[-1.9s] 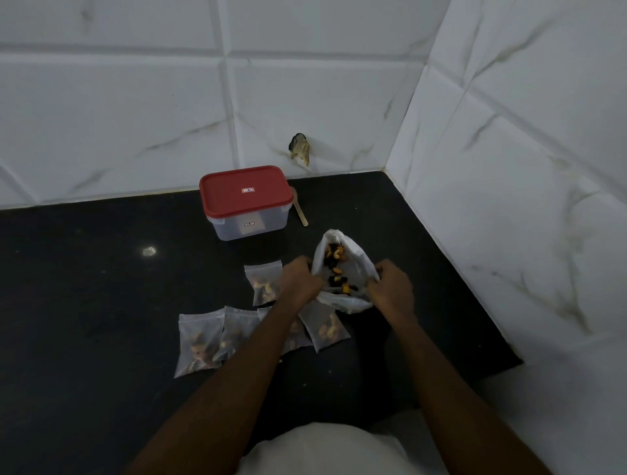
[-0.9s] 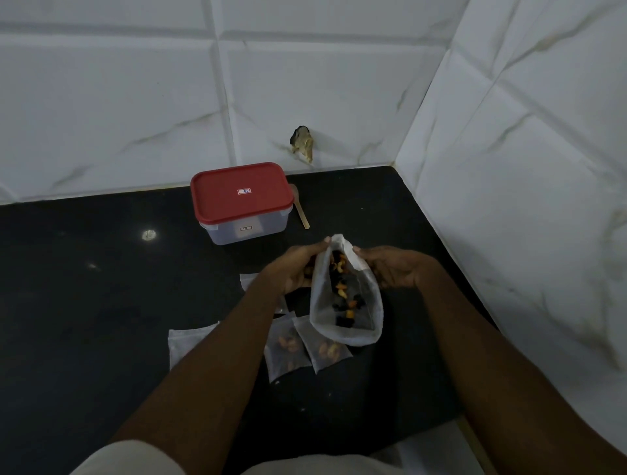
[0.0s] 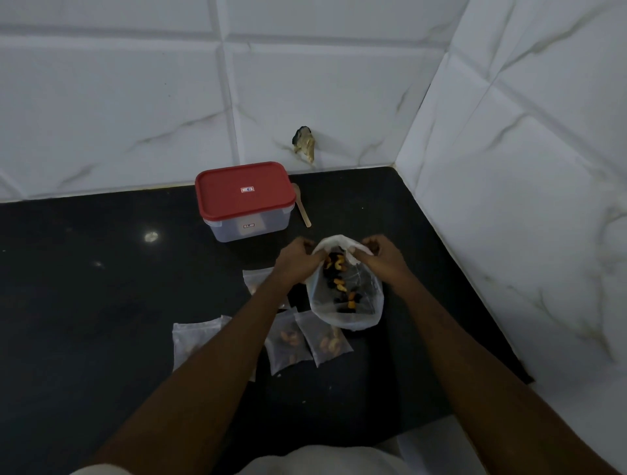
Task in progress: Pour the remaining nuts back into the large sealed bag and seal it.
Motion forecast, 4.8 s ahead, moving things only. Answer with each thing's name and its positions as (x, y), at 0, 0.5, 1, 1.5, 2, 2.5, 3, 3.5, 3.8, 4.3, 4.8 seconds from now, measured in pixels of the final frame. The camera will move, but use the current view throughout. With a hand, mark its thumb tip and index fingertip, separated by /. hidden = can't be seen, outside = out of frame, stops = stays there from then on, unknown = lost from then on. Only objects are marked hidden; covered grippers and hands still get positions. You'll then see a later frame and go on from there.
large clear zip bag of nuts with blue seal: (344, 284) (345, 276) (345, 281) (341, 271) (341, 270) (339, 273) (335, 271) (338, 274) (340, 281) (343, 280) (336, 278)
left hand: (328, 250)/(316, 248) (323, 269)/(317, 263) (331, 293)/(327, 294) (329, 281)/(330, 278) (339, 284)/(325, 271) (328, 286)/(313, 270) (314, 261)/(292, 250) (306, 238)/(313, 251) (308, 226)/(321, 239) (318, 228)/(328, 242) (325, 239)/(315, 236)
right hand: (350, 249)/(359, 246) (358, 281)/(366, 278) (368, 300)/(366, 301) (373, 293)/(364, 283) (354, 290)/(366, 277) (363, 299)/(370, 278) (354, 269)/(366, 261) (353, 232)/(347, 250) (347, 228)/(337, 244) (347, 232)/(340, 241) (346, 235)/(352, 231)

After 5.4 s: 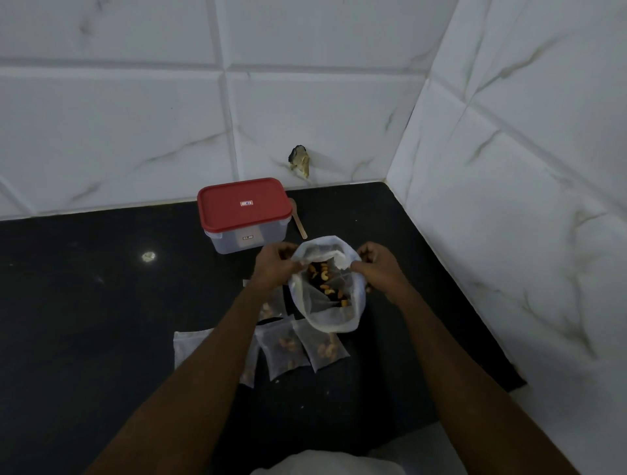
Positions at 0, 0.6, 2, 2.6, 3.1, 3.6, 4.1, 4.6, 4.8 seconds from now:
left hand: (303, 264)/(304, 253) (320, 293)/(315, 285) (325, 288)/(300, 269) (299, 237)/(297, 244) (310, 234)/(315, 246) (309, 247)/(311, 241) (306, 250)/(300, 248) (302, 252)/(294, 252) (297, 269)/(289, 280)
right hand: (350, 264)/(354, 259) (347, 296)/(349, 293) (353, 293)/(371, 286) (360, 246)/(355, 255) (342, 239)/(343, 256) (339, 248)/(338, 246) (351, 245)/(357, 239) (349, 256)/(359, 254) (361, 275)/(362, 284)

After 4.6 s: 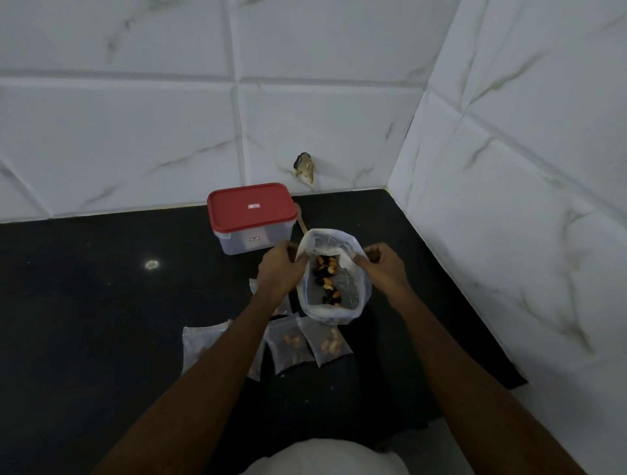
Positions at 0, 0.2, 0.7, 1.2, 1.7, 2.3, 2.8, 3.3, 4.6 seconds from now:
large clear zip bag of nuts with blue seal: (333, 276) (332, 276) (331, 270) (341, 266) (339, 266) (337, 271) (332, 274) stops
left hand: (307, 252)/(300, 251) (302, 267)/(294, 278) (309, 264)/(306, 266) (327, 279)/(310, 255) (327, 269)/(304, 249) (332, 276)/(307, 246) (311, 255)/(299, 244) (308, 226)/(311, 240) (311, 228)/(307, 235)
right hand: (352, 255)/(362, 254) (364, 273)/(364, 283) (358, 291)/(351, 273) (365, 274)/(363, 268) (356, 279)/(362, 266) (359, 283)/(368, 268) (355, 268)/(358, 252) (351, 222)/(346, 238) (337, 233)/(346, 239)

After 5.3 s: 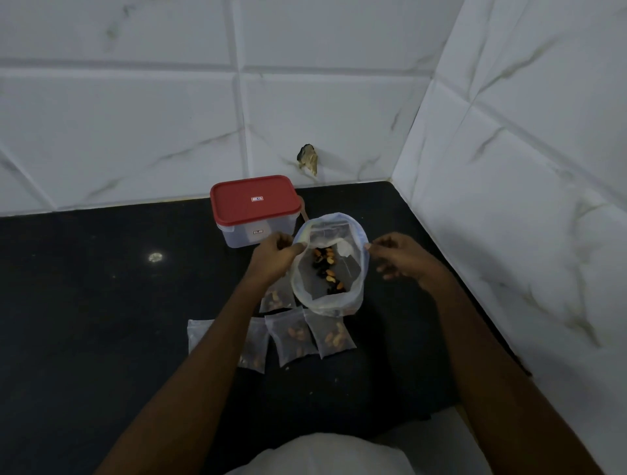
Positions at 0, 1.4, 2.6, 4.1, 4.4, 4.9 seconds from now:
large clear zip bag of nuts with blue seal: (330, 265) (335, 252) (329, 257) (328, 268) (328, 270) (325, 266)
left hand: (303, 243)/(298, 244) (334, 253)/(328, 241) (319, 255)/(301, 246) (321, 220)/(320, 229) (313, 229)/(318, 220) (318, 223)/(309, 213)
right hand: (365, 246)/(369, 246) (364, 257)/(360, 244) (361, 263)/(364, 255) (356, 212)/(351, 237) (352, 239)/(351, 239) (350, 246)/(360, 238)

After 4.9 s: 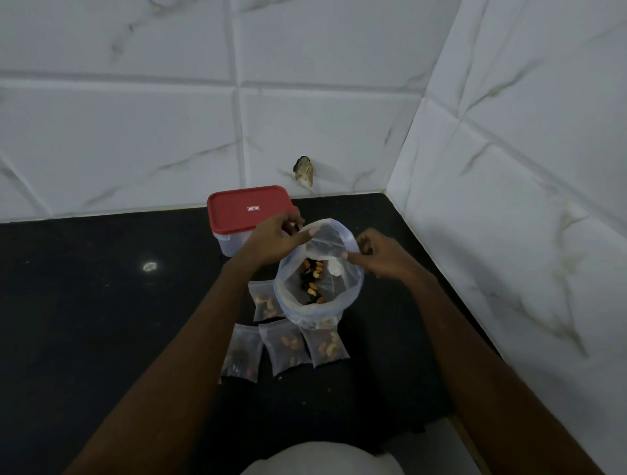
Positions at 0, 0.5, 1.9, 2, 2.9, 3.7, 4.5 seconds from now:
large clear zip bag of nuts with blue seal: (319, 274) (326, 270) (323, 261) (326, 261) (330, 271) (328, 274) (326, 279)
left hand: (312, 231)/(304, 222) (308, 243)/(301, 236) (309, 261)/(307, 262) (316, 266)/(311, 259) (308, 264)/(300, 261) (310, 230)/(295, 231) (306, 229)/(308, 224)
right hand: (344, 255)/(354, 247) (349, 250)/(356, 257) (350, 281)/(346, 265) (350, 281)/(348, 262) (355, 273)/(362, 268) (359, 242)/(367, 247) (353, 239)/(352, 231)

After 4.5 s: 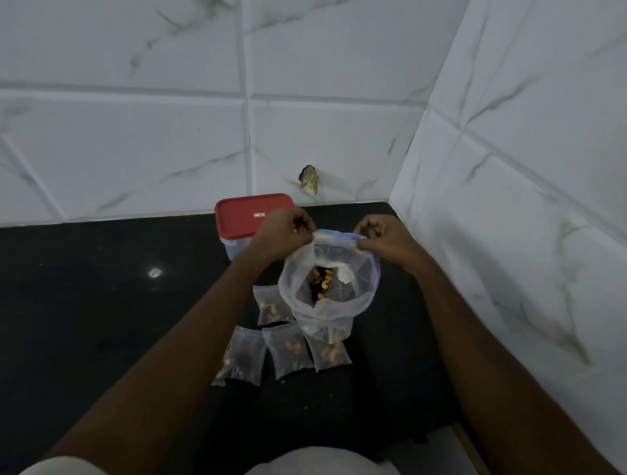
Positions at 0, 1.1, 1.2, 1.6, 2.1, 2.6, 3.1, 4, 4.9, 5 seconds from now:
large clear zip bag of nuts with blue seal: (329, 284) (328, 277) (330, 275) (334, 272) (327, 270) (331, 264) (331, 266) (334, 268) (327, 274) (328, 274)
left hand: (310, 235)/(313, 230) (317, 258)/(316, 252) (319, 265)/(320, 242) (323, 257)/(318, 263) (316, 265)/(314, 262) (328, 275)/(311, 247) (329, 268)/(288, 236) (320, 254)/(300, 237) (307, 217)/(290, 220) (304, 205)/(295, 217)
right hand: (356, 245)/(356, 238) (350, 246)/(351, 255) (342, 259)/(342, 252) (352, 258)/(351, 247) (349, 292)/(343, 274) (359, 267)/(357, 263) (351, 264)/(359, 263) (357, 261)/(366, 263) (365, 226)/(371, 241) (373, 208)/(365, 227)

